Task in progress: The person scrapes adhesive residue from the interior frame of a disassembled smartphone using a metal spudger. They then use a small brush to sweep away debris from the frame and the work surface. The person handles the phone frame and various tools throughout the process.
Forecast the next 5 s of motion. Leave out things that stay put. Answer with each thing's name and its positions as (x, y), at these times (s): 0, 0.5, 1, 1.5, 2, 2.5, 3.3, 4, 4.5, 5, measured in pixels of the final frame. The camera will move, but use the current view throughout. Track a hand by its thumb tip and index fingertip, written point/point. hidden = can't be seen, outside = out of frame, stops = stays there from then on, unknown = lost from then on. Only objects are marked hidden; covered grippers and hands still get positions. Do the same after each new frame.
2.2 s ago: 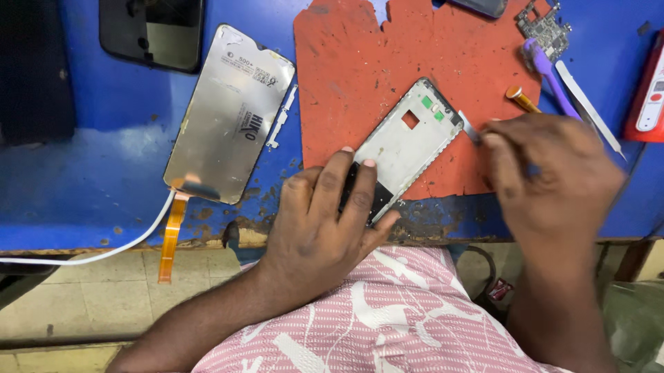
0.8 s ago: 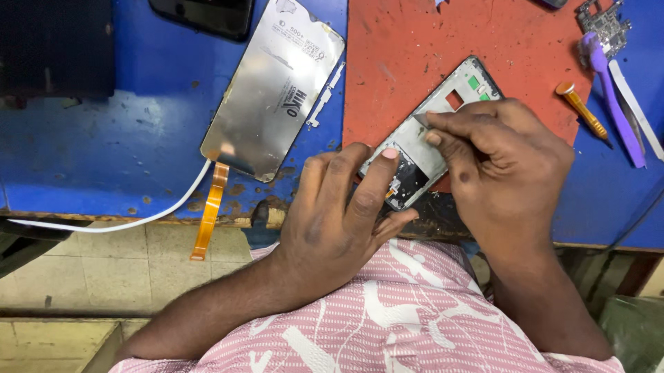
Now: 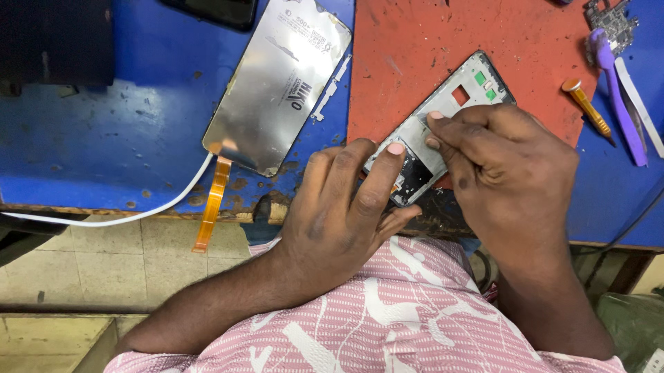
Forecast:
silver smartphone inner frame: (438, 130) (441, 129) (435, 141) (454, 137) (444, 120) (443, 120) (442, 119) (448, 135) (451, 177) (451, 177)
small metal scraper blade: (426, 124) (410, 145) (427, 123) hidden hidden hidden hidden (575, 110) (520, 161) (518, 182)
left hand: (415, 213)/(396, 151) (412, 210)/(395, 149) (414, 220)/(394, 159) (417, 220)/(402, 155) (400, 209)/(386, 140) (399, 202)/(383, 135) (394, 199)/(382, 134) (408, 215)/(388, 132) (410, 259)/(403, 226) unknown
right hand: (447, 136)/(436, 114) (434, 146)/(422, 129) (443, 137)/(434, 120) (424, 145)/(440, 141) (403, 141)/(413, 138) (399, 148)/(409, 143) (394, 144)/(405, 139) (592, 116)/(601, 104) (530, 161)/(547, 159) (514, 192)/(526, 190)

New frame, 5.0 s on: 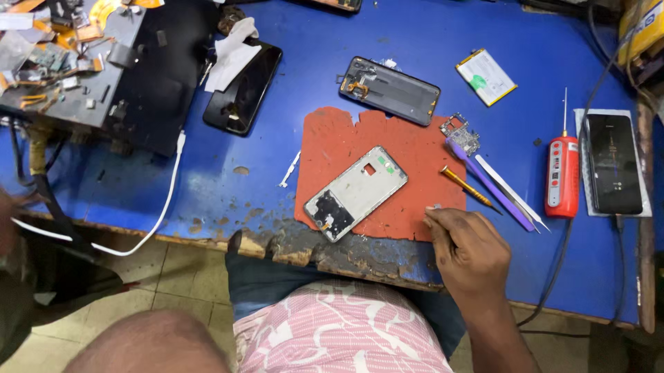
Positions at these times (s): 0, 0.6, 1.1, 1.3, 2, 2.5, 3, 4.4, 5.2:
silver smartphone inner frame: (356, 194) (356, 194) (356, 194) (356, 194) (360, 180) (343, 156) (364, 138) (350, 144) (350, 143)
small metal scraper blade: (430, 210) (463, 220) (453, 212) (450, 209) (437, 198) (432, 198) (419, 154) (371, 154) (378, 160)
left hand: (284, 338)/(269, 288) outside/(222, 351) (276, 318)/(260, 263) (297, 299)/(287, 247) (342, 237)/(325, 178) (364, 217)/(345, 128) (371, 195)/(377, 125) (367, 182)/(361, 118) (367, 180)/(353, 121)
right hand: (430, 219)/(434, 214) (459, 229)/(465, 226) (459, 217)/(458, 206) (452, 205)/(443, 189) (436, 200)/(448, 195) (448, 205)/(441, 188) (430, 158)/(427, 146) (380, 160)/(379, 148) (387, 168)/(385, 159)

